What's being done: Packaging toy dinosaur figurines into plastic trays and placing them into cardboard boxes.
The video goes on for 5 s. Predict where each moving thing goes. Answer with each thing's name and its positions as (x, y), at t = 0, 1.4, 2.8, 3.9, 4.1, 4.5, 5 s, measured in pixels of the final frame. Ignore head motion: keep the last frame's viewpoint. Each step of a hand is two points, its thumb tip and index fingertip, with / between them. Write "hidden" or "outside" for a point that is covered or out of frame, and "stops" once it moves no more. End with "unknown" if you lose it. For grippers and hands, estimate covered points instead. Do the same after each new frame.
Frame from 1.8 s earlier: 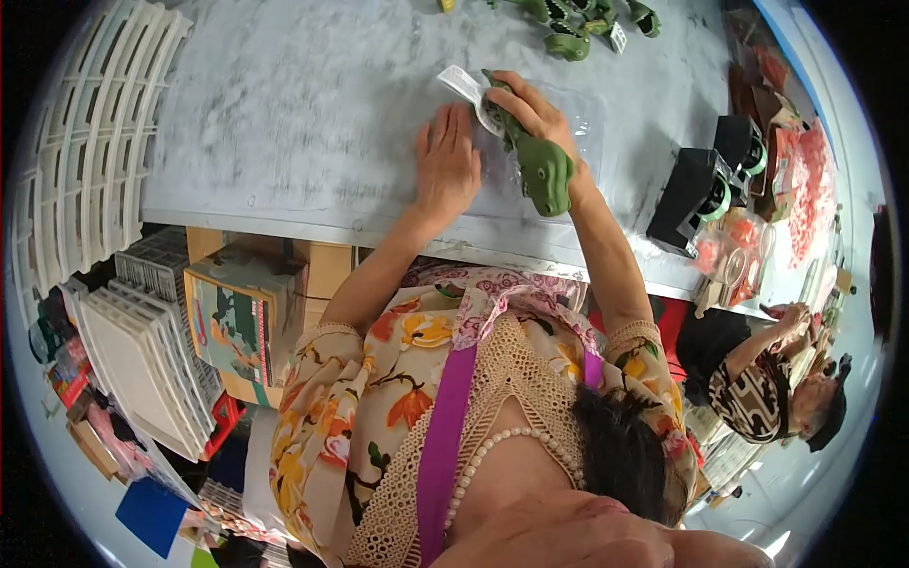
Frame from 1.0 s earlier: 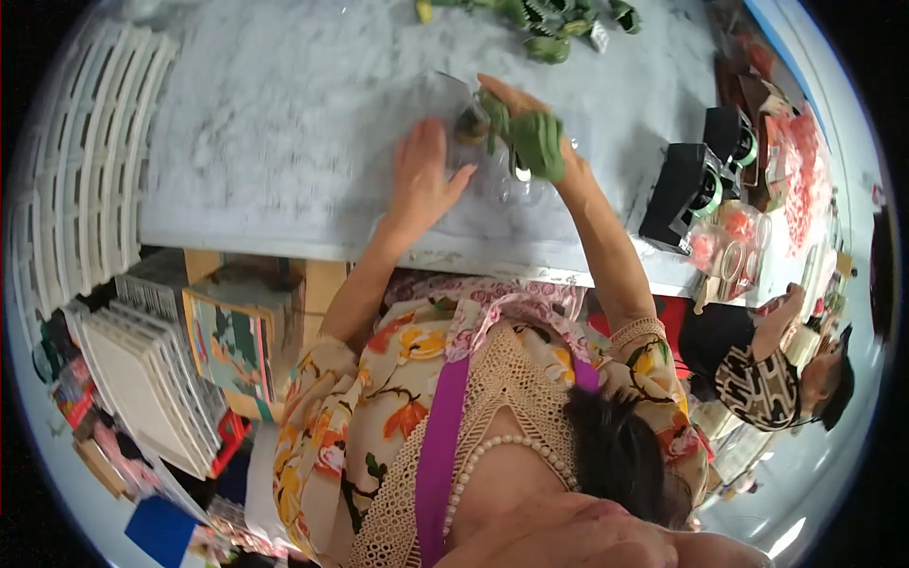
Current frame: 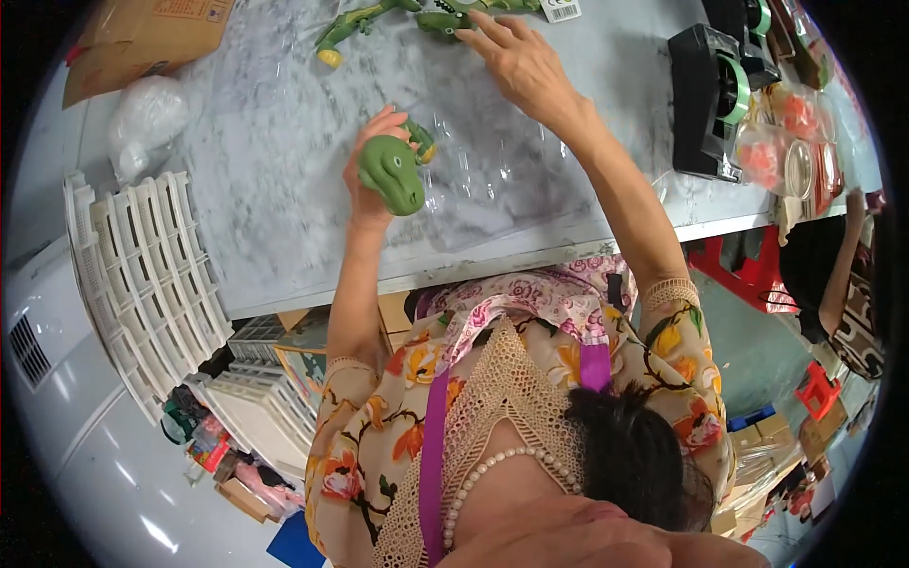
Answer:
green toy dinosaur: (395, 168) (415, 145) hidden (309, 163) stops
green toy dinosaur: (452, 20) (471, 166) (427, 173) (427, 173) (427, 173) (427, 173) (423, 154)
green toy dinosaur: hidden hidden hidden outside outside (557, 18) (504, 118)
left hand: (414, 144)/(405, 132) (427, 137)/(410, 114) (442, 217)/(415, 122) (435, 2)/outside outside (463, 91)/(448, 32) (443, 179)/(424, 106)
right hand: (492, 43)/(474, 15) (471, 130)/(464, 122) outside outside (534, 22)/outside (482, 54)/(481, 22) (477, 109)/(468, 94)

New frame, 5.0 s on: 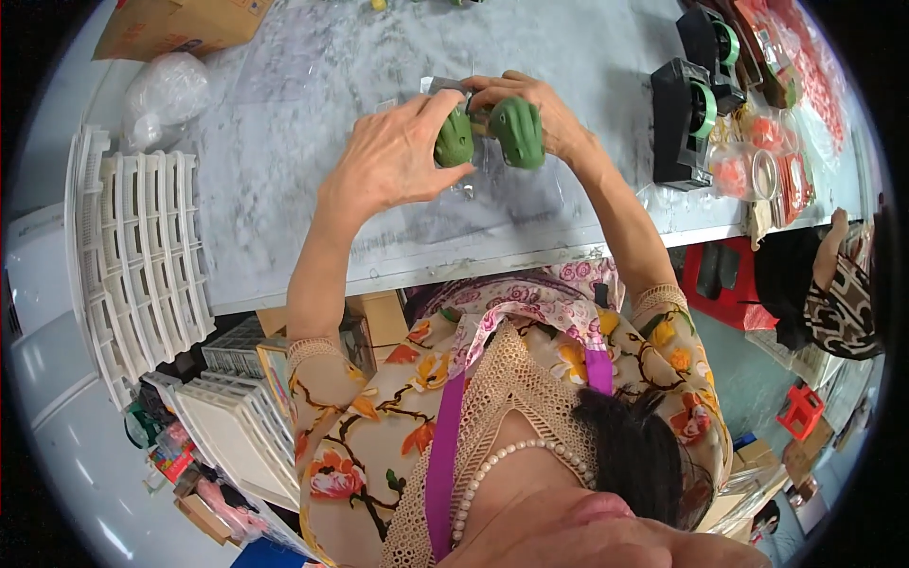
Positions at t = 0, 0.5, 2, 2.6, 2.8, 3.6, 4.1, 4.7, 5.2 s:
green toy dinosaur: (453, 136) (452, 137) hidden hidden hidden hidden hidden (416, 140) (416, 140)
green toy dinosaur: (511, 128) (504, 131) (472, 113) (463, 109) (468, 116) (469, 112) (477, 126) (464, 127) (464, 127)
green toy dinosaur: hidden hidden (653, 48) (489, 19) (489, 27) (532, 102) (516, 82) (511, 98) (511, 98)
green toy dinosaur: outside outside outside outside outside outside outside outside (406, 19)
left hand: (462, 168)/(453, 103) (453, 148)/(448, 109) (465, 147)/(486, 106) (470, 135)/(479, 98) (478, 145)/(483, 104) (475, 145)/(467, 83) (475, 152)/(478, 91) (405, 44)/(413, 6) (415, 12)/(400, 2)
right hand: (489, 118)/(483, 105) (487, 137)/(472, 114) (587, 29)/(618, 5) (470, 66)/(472, 39) (481, 73)/(493, 50) (504, 100)/(494, 91) (489, 96)/(485, 81) (535, 51)/(519, 20) (509, 19)/(497, 14)

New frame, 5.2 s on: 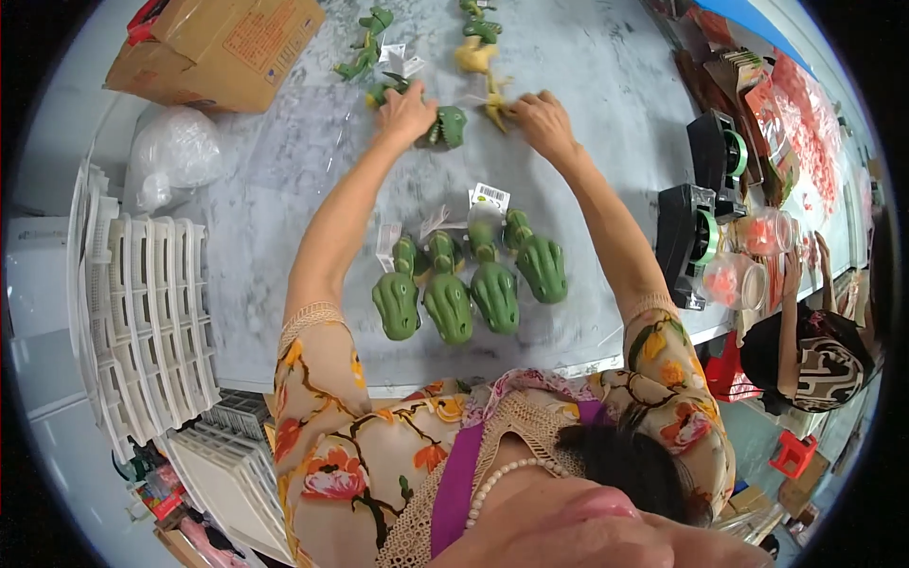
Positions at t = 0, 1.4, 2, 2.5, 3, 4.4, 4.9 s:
green toy dinosaur: (423, 114) (464, 327) (449, 296) (461, 378) (417, 411) (457, 346) (446, 367)
yellow toy dinosaur: (486, 78) (607, 210) stops
left hand: (432, 105)/(416, 90) (459, 327)/(418, 300) (461, 325)/(421, 296) (435, 355)/(399, 312) (418, 395)/(394, 389) (468, 331)/(426, 304) (468, 336)/(426, 309)
right hand: (523, 119)/(512, 112) (454, 315)/(440, 299) (449, 283)/(435, 271) (438, 353)/(411, 353) (489, 384)/(490, 353) (444, 305)/(439, 285) (448, 310)/(435, 301)

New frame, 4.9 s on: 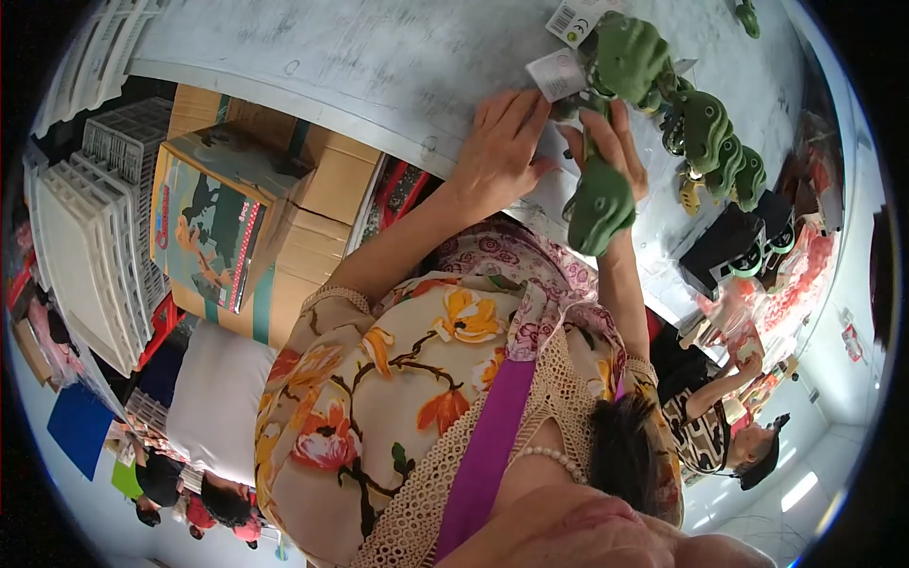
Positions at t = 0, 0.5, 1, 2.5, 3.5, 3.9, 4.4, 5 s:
green toy dinosaur: (598, 185) (628, 136) (630, 149) (636, 164) stops
green toy dinosaur: hidden hidden hidden (794, 152) (628, 213) (602, 186) (620, 189) (640, 167)
left hand: (545, 163)/(546, 102) (532, 160)/(539, 96) (603, 198)/(615, 31) (479, 229)/(488, 207) (575, 216)/(606, 154) (543, 159)/(559, 126) (547, 164)/(581, 146) (546, 156)/(572, 143)
right hand: (576, 123)/(595, 107) (565, 113)/(576, 76) (554, 120)/(584, 70) (805, 169)/(808, 157) (616, 196)/(626, 191) (602, 157)/(608, 145) (613, 152)/(624, 144) (618, 135)/(628, 122)

